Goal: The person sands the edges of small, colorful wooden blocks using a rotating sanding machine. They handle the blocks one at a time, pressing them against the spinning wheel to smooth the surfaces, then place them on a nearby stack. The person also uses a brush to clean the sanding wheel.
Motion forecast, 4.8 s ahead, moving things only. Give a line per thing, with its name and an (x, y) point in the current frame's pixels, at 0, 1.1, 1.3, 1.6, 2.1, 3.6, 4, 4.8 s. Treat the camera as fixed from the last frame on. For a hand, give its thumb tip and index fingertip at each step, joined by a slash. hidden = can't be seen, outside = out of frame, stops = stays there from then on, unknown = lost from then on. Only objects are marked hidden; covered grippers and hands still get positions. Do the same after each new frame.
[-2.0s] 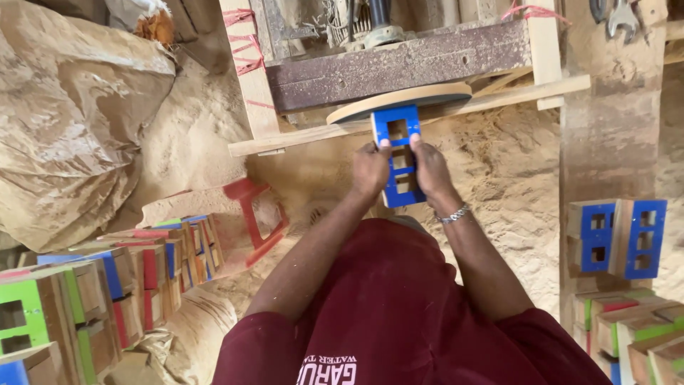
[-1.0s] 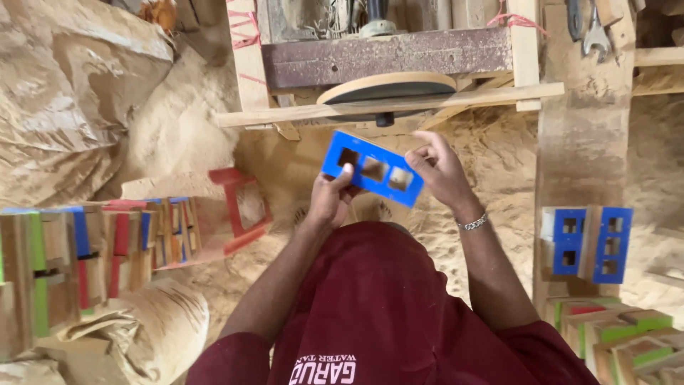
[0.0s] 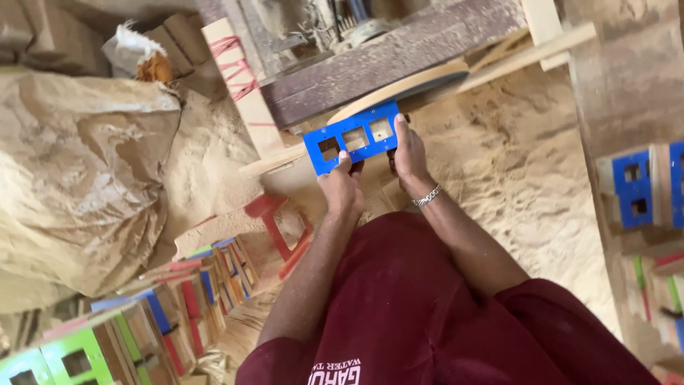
blue-faced wooden block with three square holes: (354, 138) (453, 103) (467, 101) (462, 156) (363, 131) (475, 126) (440, 173) (387, 158)
left hand: (345, 153)/(333, 143) (442, 120)/(427, 111) (453, 125)/(440, 113) (430, 189)/(418, 164) (350, 148)/(347, 139) (437, 156)/(436, 147) (435, 177)/(431, 160) (372, 149)/(380, 155)
right hand: (403, 116)/(387, 139) (511, 79)/(493, 104) (532, 85)/(505, 109) (533, 173)/(493, 157) (409, 113)/(403, 135) (527, 125)/(527, 115) (464, 168)/(461, 147) (396, 137)/(393, 156)

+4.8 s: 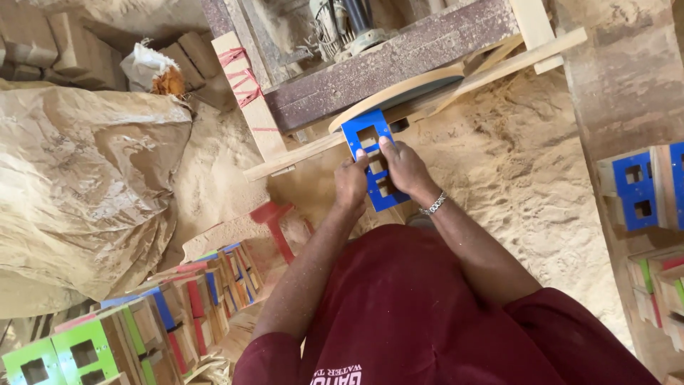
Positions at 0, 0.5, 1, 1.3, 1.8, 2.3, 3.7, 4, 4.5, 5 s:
blue-faced wooden block with three square holes: (376, 160) (411, 150) (442, 142) (462, 133) (481, 145) (465, 159) (378, 112) (405, 109) (448, 88) (576, 141)
left hand: (361, 152)/(370, 157) (397, 139)/(399, 145) (431, 131)/(433, 136) (452, 121)/(451, 125) (487, 166)/(471, 137) (471, 184)/(470, 160) (363, 122)/(369, 121) (390, 116)/(398, 116) (440, 93)/(446, 95) (469, 163)/(475, 168)
right hand: (383, 139)/(382, 159) (419, 124)/(417, 148) (456, 114)/(445, 135) (479, 103)/(463, 121) (518, 151)/(512, 129) (485, 191)/(489, 164) (415, 101)/(401, 108) (444, 92)/(427, 103) (497, 73)/(479, 79) (656, 141)/(634, 135)

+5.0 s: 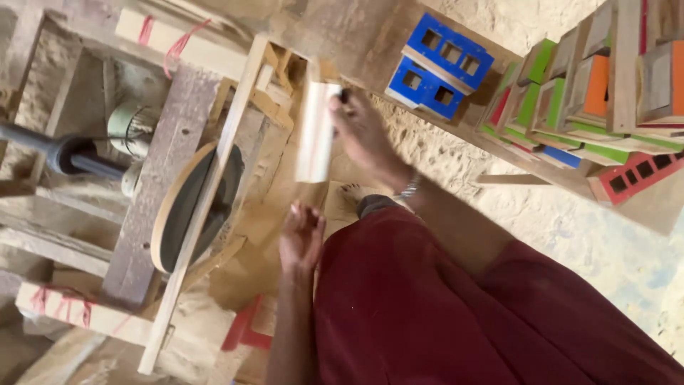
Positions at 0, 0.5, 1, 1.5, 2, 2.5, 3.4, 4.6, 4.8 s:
blue-faced wooden block with three square holes: (318, 128) (430, 68) (401, 91) stops
blue-faced wooden block with three square holes: hidden hidden hidden outside outside outside (167, 337) (169, 304) (172, 296)
left hand: (289, 208)/(297, 206) (284, 260)/(286, 260) (270, 293)/(282, 297) outside outside outside (186, 348)/(192, 348) (187, 325)/(193, 328) (188, 318)/(194, 321)
right hand: (327, 109)/(325, 105) (404, 90)/(404, 77) (322, 94)/(325, 68) (294, 272)/(278, 256) (295, 335)/(277, 321) outside/(229, 375) (187, 275)/(211, 292) (201, 236)/(219, 255) (205, 227)/(219, 246)

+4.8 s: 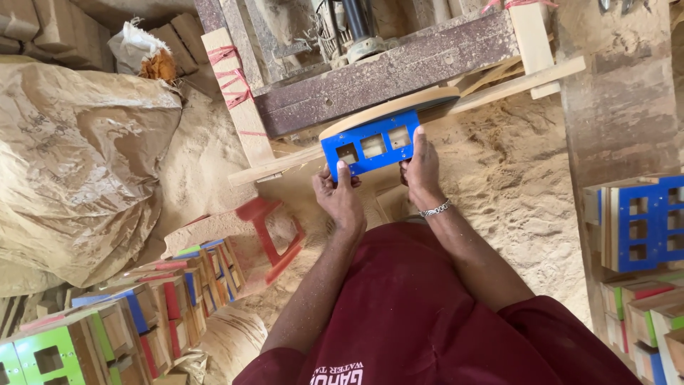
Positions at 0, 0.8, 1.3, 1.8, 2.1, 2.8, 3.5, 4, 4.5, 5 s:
blue-faced wooden block with three square holes: (372, 144) (447, 124) (491, 114) (540, 190) (493, 198) (374, 144) (448, 122) (490, 109) (551, 251) (558, 275)
left hand: (340, 163)/(335, 168) (408, 142)/(402, 148) (454, 128)/(445, 131) (469, 213)/(438, 196) (435, 218)/(407, 199) (341, 155)/(336, 163) (410, 138)/(406, 144) (451, 120)/(441, 124) (460, 246)/(441, 237) (462, 258)/(447, 260)
right hand: (423, 131)/(406, 150) (495, 109)/(473, 126) (540, 92)/(514, 114) (609, 195)/(558, 160) (553, 189)/(509, 179) (419, 120)/(407, 145) (496, 103)/(477, 127) (539, 84)/(513, 106) (596, 252)/(566, 189) (601, 272)/(569, 209)

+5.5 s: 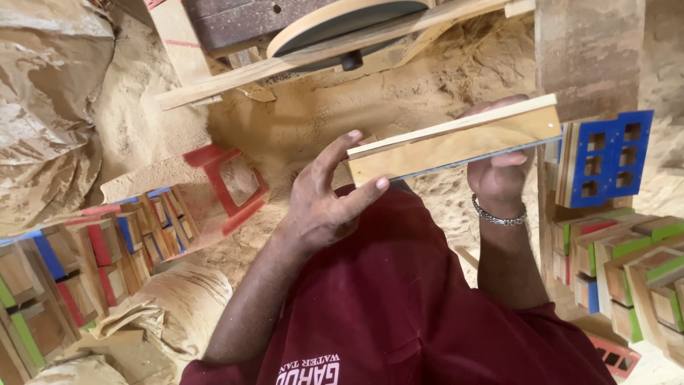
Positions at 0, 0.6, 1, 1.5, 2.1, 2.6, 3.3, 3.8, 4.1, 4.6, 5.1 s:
blue-faced wooden block with three square holes: (453, 141) (432, 142) (372, 112) (340, 53) (353, 53) (365, 47) (399, 41) (422, 35) (439, 25) (466, 115) (393, 147)
left hand: (363, 178)/(385, 180) (365, 182)/(366, 158) (323, 123)/(331, 121) (295, 74)/(317, 78) (312, 70)/(332, 77) (324, 61)/(346, 73) (359, 55)/(376, 65) (381, 50)/(397, 62) (400, 45)/(411, 55) (415, 159)/(391, 130) (372, 181)/(360, 138)
right hand: (513, 161)/(496, 111) (488, 154)/(488, 120) (421, 95)/(403, 106) (391, 35)/(373, 67) (402, 32)/(385, 61) (417, 23)/(398, 57) (453, 17)/(431, 49) (480, 13)/(456, 44) (502, 10)/(475, 43) (525, 122)/(505, 80) (390, 169)/(411, 119)

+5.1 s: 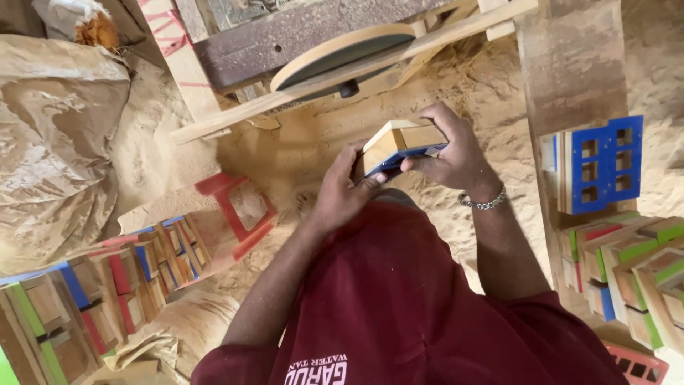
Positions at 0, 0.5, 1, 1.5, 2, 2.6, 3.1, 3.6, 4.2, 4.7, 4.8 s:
blue-faced wooden block with three square holes: (404, 147) (348, 129) (318, 113) (356, 103) (399, 95) (392, 138) (283, 105) (267, 100) (340, 75) (396, 57) (403, 51)
left hand: (386, 180)/(372, 141) (331, 127)/(343, 127) (303, 110)/(315, 114) (340, 100)/(347, 106) (386, 87)/(386, 91) (373, 132)/(372, 113) (266, 124)/(261, 118) (255, 117)/(248, 106) (325, 91)/(318, 81) (383, 72)/(372, 62) (391, 69)/(380, 59)
right hand: (402, 166)/(419, 119) (362, 115)/(345, 126) (326, 91)/(321, 120) (367, 83)/(358, 105) (410, 68)/(393, 85) (401, 121)/(398, 113) (322, 87)/(310, 110) (311, 74)/(306, 105) (389, 51)/(373, 73) (448, 31)/(428, 49) (458, 24)/(439, 48)

